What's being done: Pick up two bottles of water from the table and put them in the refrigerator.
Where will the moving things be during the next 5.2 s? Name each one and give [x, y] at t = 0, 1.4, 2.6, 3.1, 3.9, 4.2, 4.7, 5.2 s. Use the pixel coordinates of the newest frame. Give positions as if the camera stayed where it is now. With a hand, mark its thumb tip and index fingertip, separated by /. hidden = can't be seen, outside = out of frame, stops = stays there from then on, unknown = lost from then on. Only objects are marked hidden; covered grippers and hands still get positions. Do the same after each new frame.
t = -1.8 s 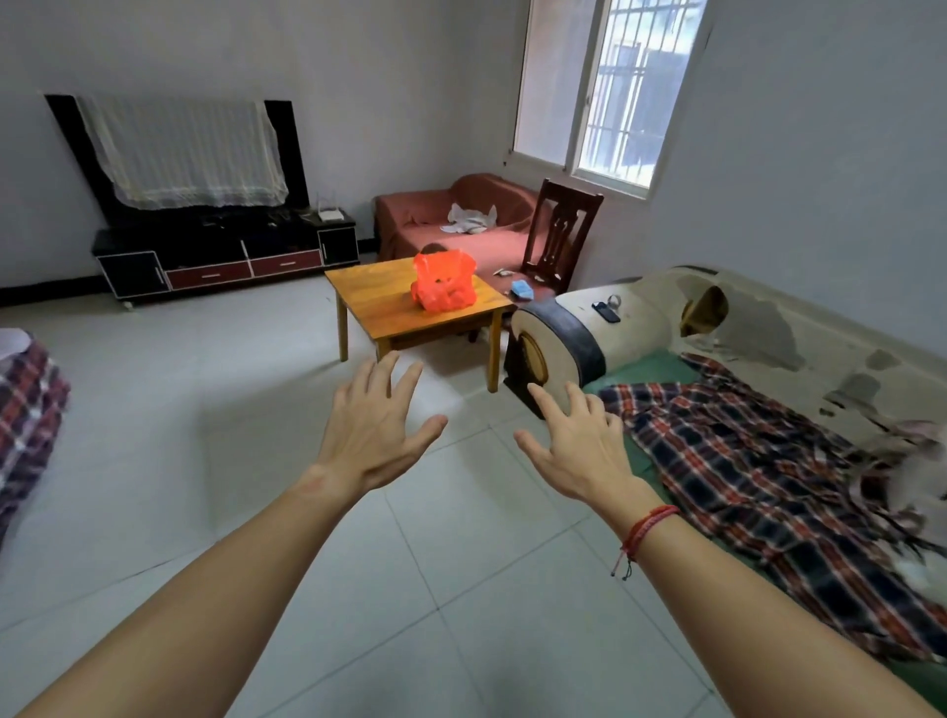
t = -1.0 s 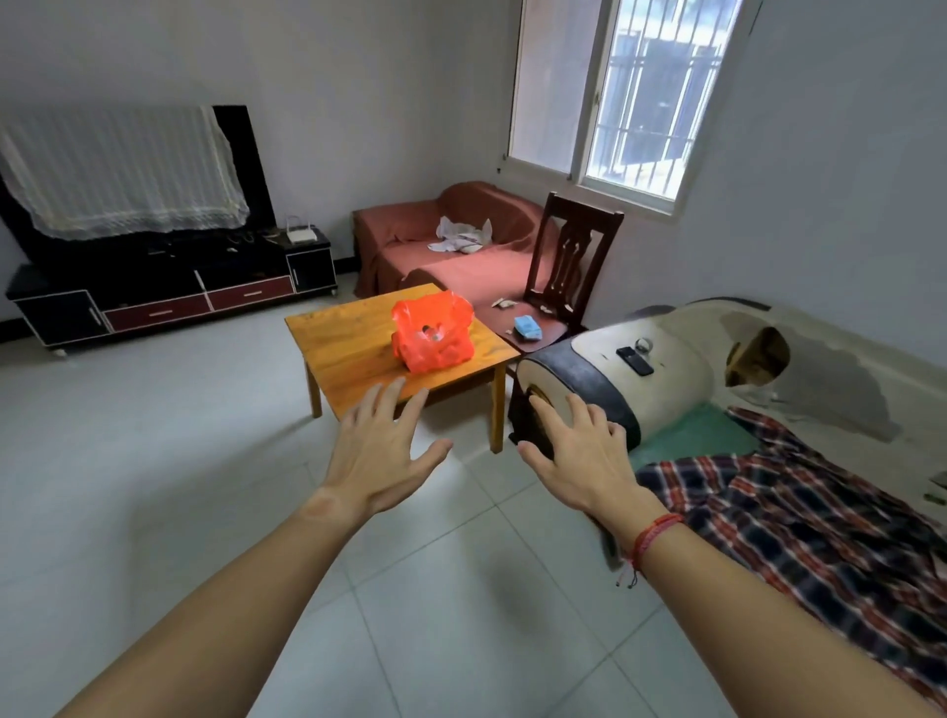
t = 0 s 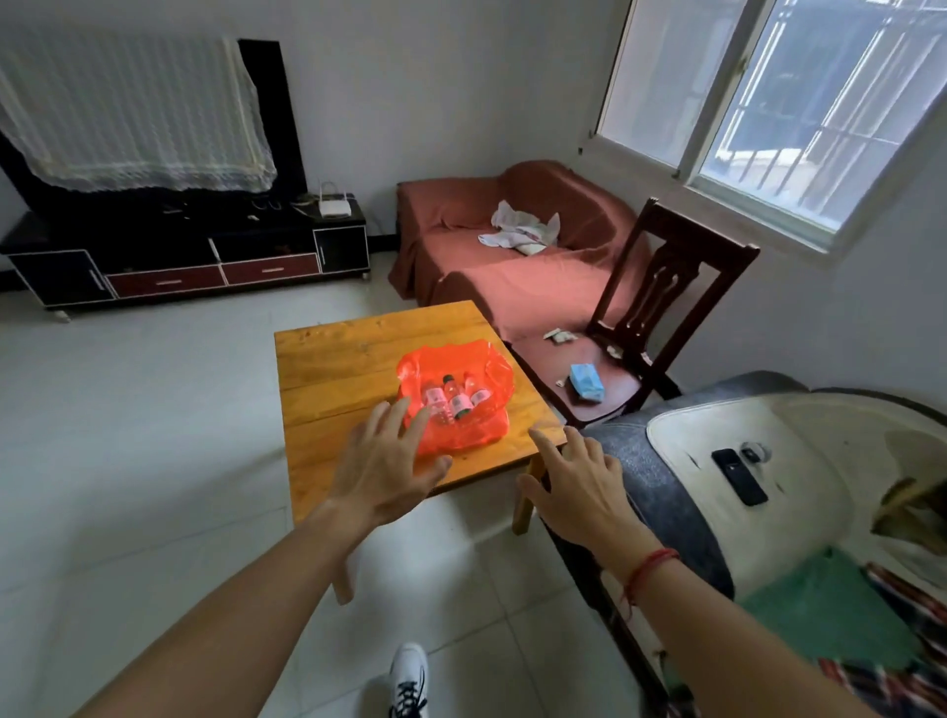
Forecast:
red-capped water bottle with red label: [436, 401] [436, 401] [416, 418] [417, 417] [443, 390] [450, 354] [443, 234] [428, 132]
white-capped clear water bottle: hidden [455, 373] [435, 407] [437, 407] [468, 381] [479, 347] [485, 237] [501, 114]
left hand: [448, 454]/[424, 405] [447, 362]/[442, 352] [431, 406]/[403, 409] [426, 404]/[413, 406] [449, 356]/[428, 378] [462, 321]/[445, 353] [455, 237]/[454, 222] [446, 130]/[438, 101]
right hand: [520, 472]/[533, 421] [460, 363]/[464, 345] [428, 414]/[443, 406] [429, 411]/[444, 404] [459, 379]/[467, 381] [474, 349]/[476, 354] [484, 268]/[478, 246] [490, 146]/[497, 112]

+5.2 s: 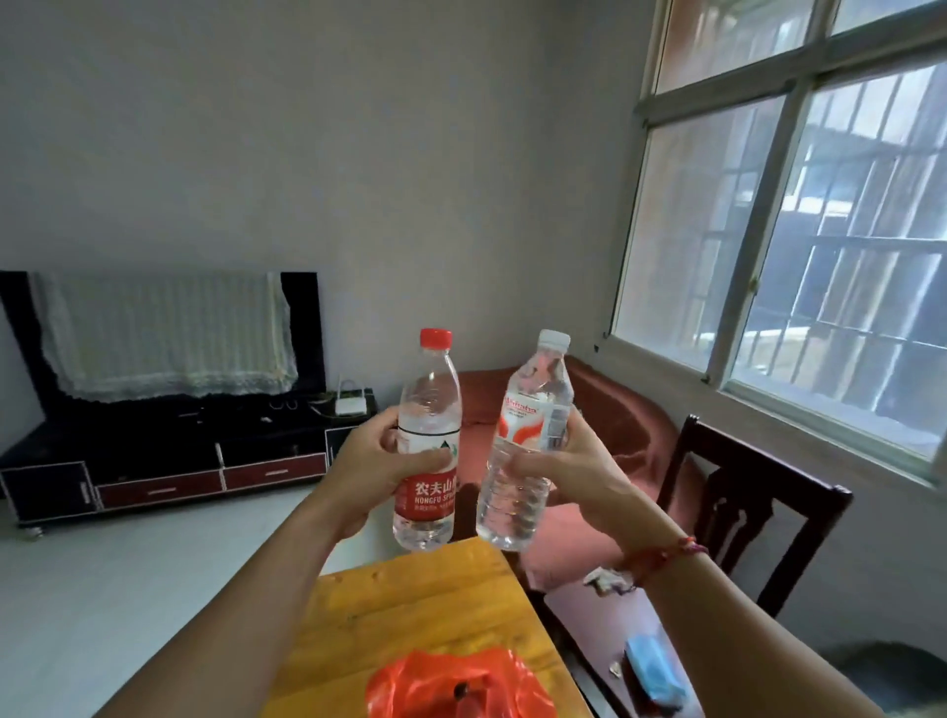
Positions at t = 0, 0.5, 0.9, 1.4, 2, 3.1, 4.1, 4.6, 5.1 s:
red-capped water bottle with red label: [428, 444] [383, 395] [367, 399] [218, 452] hidden hidden hidden hidden hidden
white-capped clear water bottle: [525, 444] [513, 404] [501, 403] [386, 424] outside hidden hidden hidden hidden
left hand: [449, 462]/[439, 418] [406, 421]/[391, 349] [392, 424]/[373, 345] [255, 484]/[219, 395] unknown
right hand: [511, 471]/[519, 428] [488, 441]/[504, 368] [472, 440]/[491, 365] [358, 473]/[369, 388] outside unknown

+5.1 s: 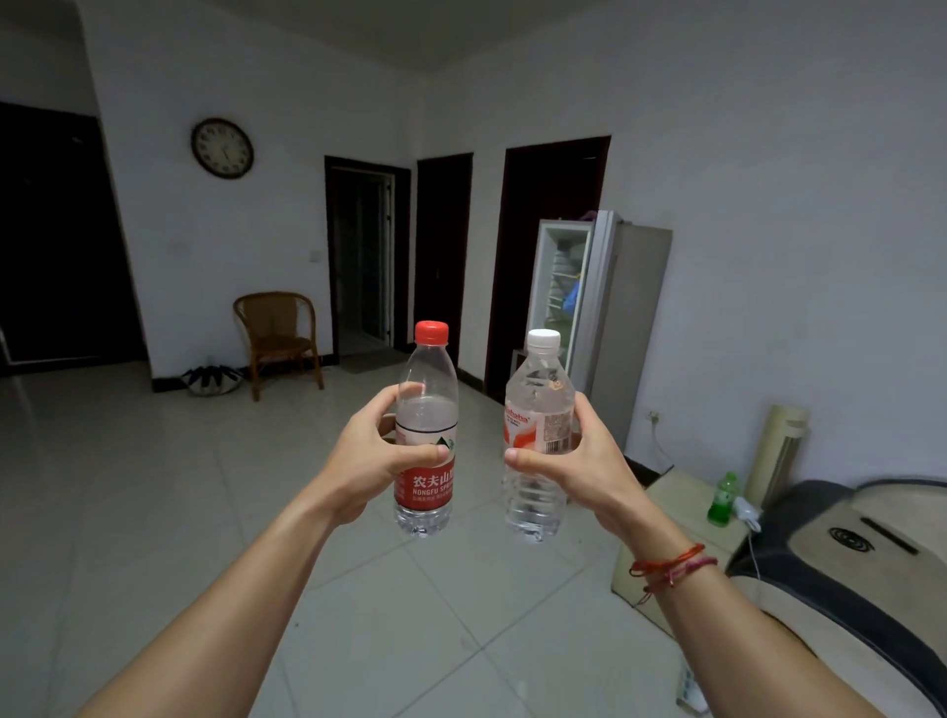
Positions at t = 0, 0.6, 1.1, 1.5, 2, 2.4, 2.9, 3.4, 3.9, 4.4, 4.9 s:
red-capped water bottle with red label: [426, 431] [427, 363] [450, 322] [438, 316] [437, 297] [453, 294] [479, 282] [509, 282] [540, 297] [547, 307] [548, 309]
white-capped clear water bottle: [539, 435] [497, 367] [498, 327] [479, 317] [470, 300] [481, 296] [501, 286] [524, 284] [547, 301] [548, 315] [548, 315]
left hand: [447, 457]/[427, 389] [439, 375]/[428, 339] [459, 331]/[451, 305] [445, 323]/[439, 304] [441, 304]/[439, 287] [456, 298]/[455, 285] [481, 287]/[482, 276] [509, 288]/[514, 277] [537, 304]/[548, 294] [542, 314]/[555, 305] [544, 316]/[555, 306]
right hand: [504, 457]/[536, 393] [476, 375]/[495, 346] [483, 333]/[497, 310] [467, 323]/[478, 306] [460, 303]/[470, 291] [472, 299]/[481, 288] [492, 289]/[501, 277] [515, 287]/[528, 280] [538, 304]/[552, 299] [540, 318]/[556, 313] [540, 318]/[555, 313]

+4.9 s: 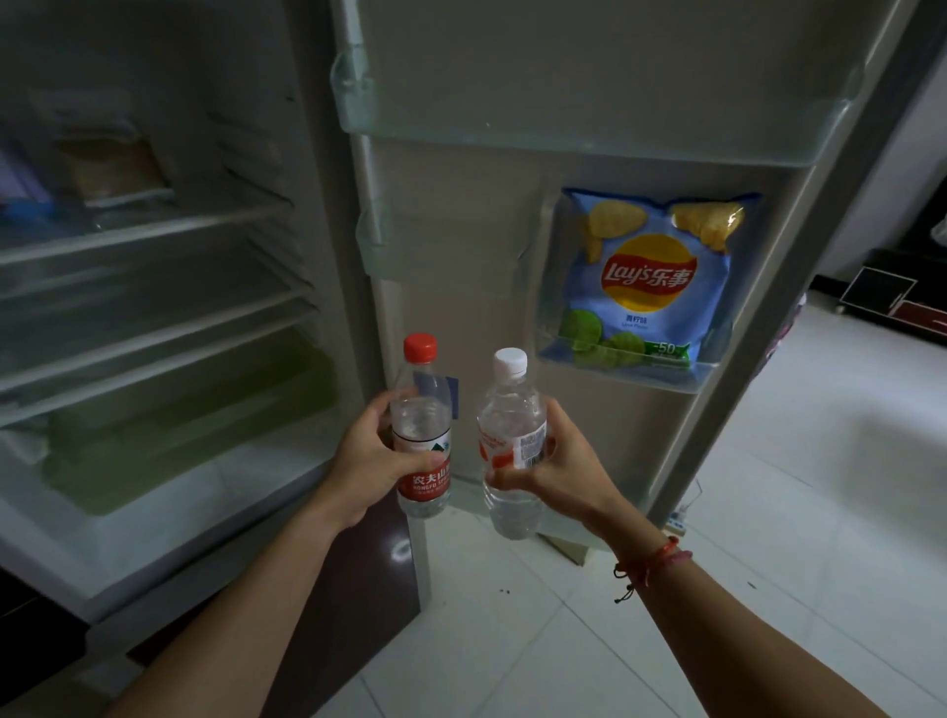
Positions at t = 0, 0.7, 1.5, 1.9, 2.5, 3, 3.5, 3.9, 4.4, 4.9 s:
red-capped water bottle with red label: [422, 429] [432, 404] [537, 442] [545, 451] [544, 455] stops
white-capped clear water bottle: [512, 444] [498, 421] [598, 457] [602, 466] stops
left hand: [442, 464]/[425, 396] [446, 439]/[436, 383] [551, 478]/[541, 422] [558, 486]/[551, 435] [557, 490]/[551, 437] [557, 488]/[545, 436] [550, 451]/[523, 399] [545, 463]/[514, 389] [604, 474]/[574, 396] [764, 519]/[751, 426]
right hand: [491, 482]/[509, 415] [476, 453]/[504, 392] [573, 485]/[607, 440] [577, 498]/[611, 454] [582, 499]/[613, 454] [579, 496]/[617, 449] [594, 472]/[647, 426] [622, 476]/[661, 409] [694, 484]/[726, 410] [893, 563]/outside

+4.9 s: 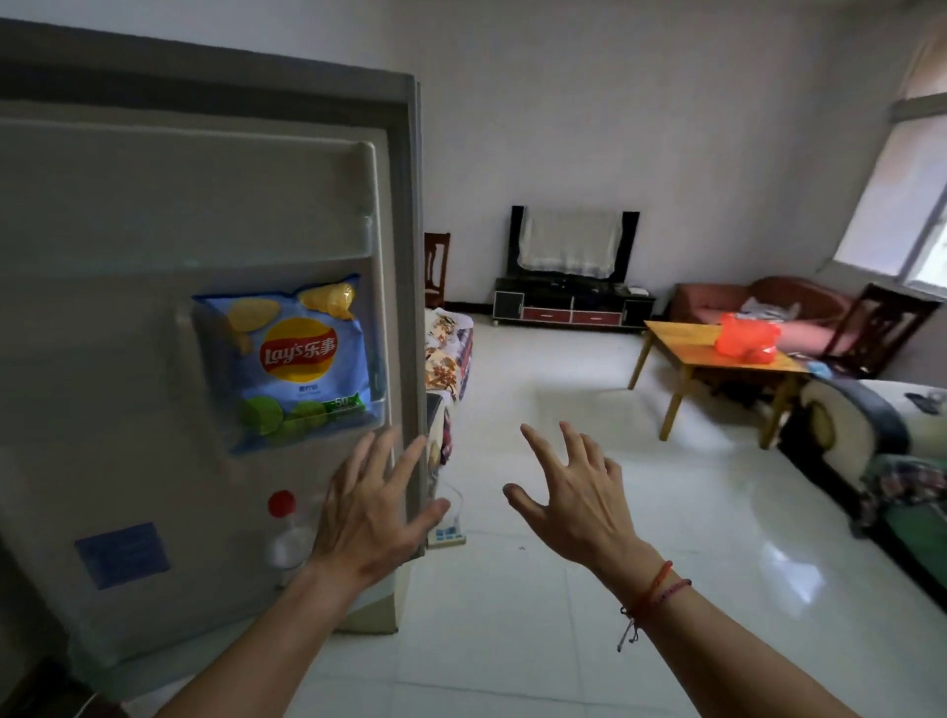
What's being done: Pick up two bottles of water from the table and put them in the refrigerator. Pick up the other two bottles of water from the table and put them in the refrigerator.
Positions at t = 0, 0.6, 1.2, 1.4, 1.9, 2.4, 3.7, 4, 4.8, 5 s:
left hand: [444, 496]/[419, 435] [696, 562]/[675, 487] [856, 594]/[812, 514] [867, 584]/[825, 507] [804, 491]/[775, 448] [781, 399]/[766, 377] [782, 317]/[771, 309] [778, 306]/[769, 300] [786, 293]/[775, 289] [782, 293]/[770, 291]
right hand: [509, 481]/[528, 427] [802, 602]/[854, 537] outside outside [893, 514]/[927, 476] [847, 414]/[876, 393] [813, 327]/[825, 317] [808, 315]/[818, 306] [805, 306]/[814, 297] [800, 304]/[808, 296]

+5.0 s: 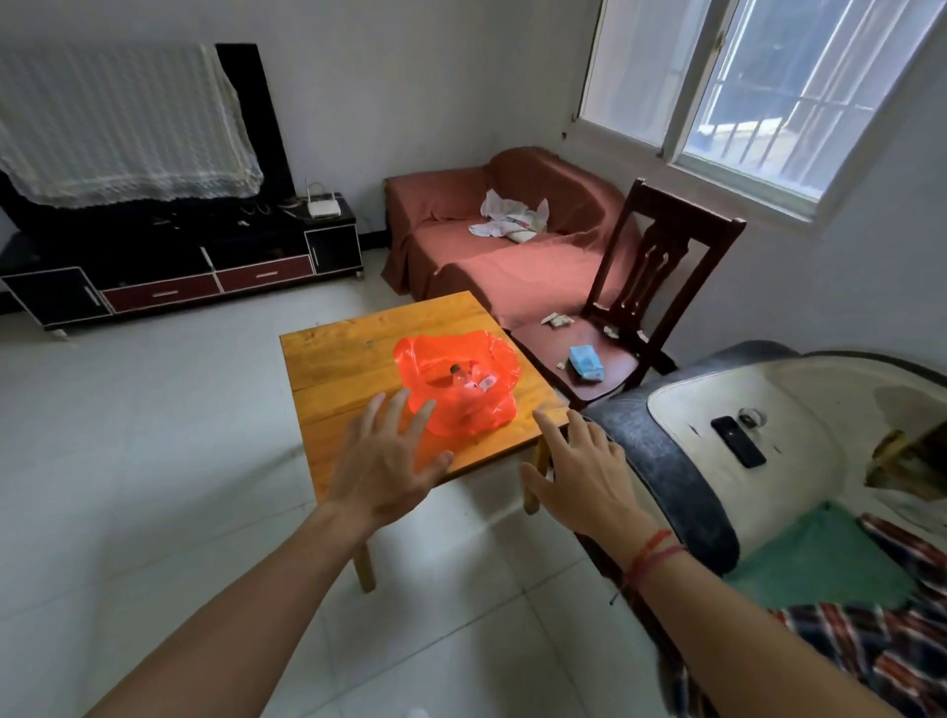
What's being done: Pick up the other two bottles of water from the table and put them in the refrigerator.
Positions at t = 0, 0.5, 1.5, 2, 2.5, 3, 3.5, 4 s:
green-capped water bottle with green label: [463, 380] [463, 380] [463, 380] [463, 380] [472, 389] [468, 399] [460, 384] [455, 355]
red-capped water bottle with red label: [484, 380] [484, 380] [484, 380] [484, 380] [491, 386] [487, 391] [485, 394] [476, 363]
left hand: [450, 452]/[426, 407] [433, 360]/[422, 337] [452, 341]/[446, 328] [467, 369]/[456, 371] [478, 386]/[458, 385] [475, 387]/[443, 383] [468, 390]/[448, 379] [464, 365]/[452, 351]
right hand: [518, 463]/[539, 406] [486, 367]/[502, 333] [471, 348]/[475, 325] [474, 368]/[481, 373] [486, 377]/[494, 376] [481, 386]/[490, 380] [470, 389]/[487, 382] [470, 370]/[474, 358]

